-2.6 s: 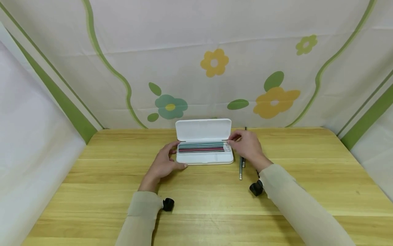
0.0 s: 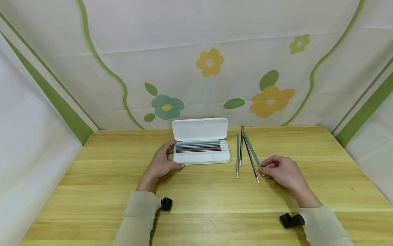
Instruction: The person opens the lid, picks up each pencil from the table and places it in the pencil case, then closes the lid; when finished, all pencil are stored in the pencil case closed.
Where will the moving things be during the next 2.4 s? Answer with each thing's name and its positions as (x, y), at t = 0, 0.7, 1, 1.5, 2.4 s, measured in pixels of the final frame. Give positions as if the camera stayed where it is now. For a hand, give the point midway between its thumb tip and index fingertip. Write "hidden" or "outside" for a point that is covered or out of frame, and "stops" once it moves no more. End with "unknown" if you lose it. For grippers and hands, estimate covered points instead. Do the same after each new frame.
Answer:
green pencil: (254, 153) (255, 154) (257, 153) (261, 148) (226, 141)
right hand: (262, 170) (265, 171) (267, 169) (271, 165) (247, 155)

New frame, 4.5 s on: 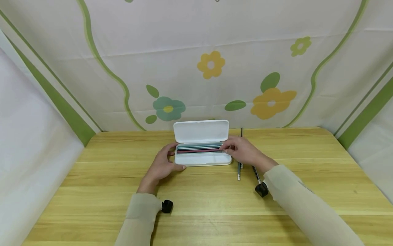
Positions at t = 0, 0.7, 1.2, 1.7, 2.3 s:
black pencil with white lettering: (255, 172) (255, 172) (252, 161) (255, 162) (252, 142)
right hand: (223, 152) (246, 161) (256, 175) (261, 178) (259, 160)

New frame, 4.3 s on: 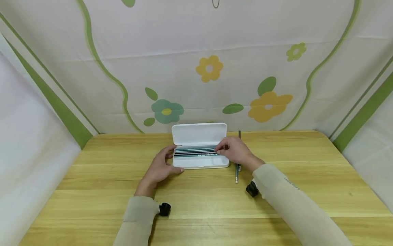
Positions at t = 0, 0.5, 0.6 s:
right hand: (217, 153) (227, 147) (232, 149)

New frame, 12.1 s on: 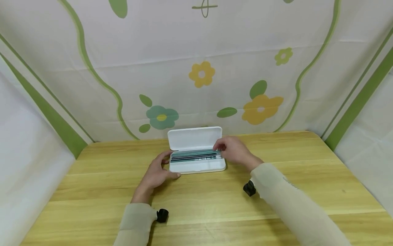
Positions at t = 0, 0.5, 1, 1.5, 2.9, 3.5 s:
right hand: (219, 153) (215, 153) (212, 154) (211, 154) (220, 147) (223, 142)

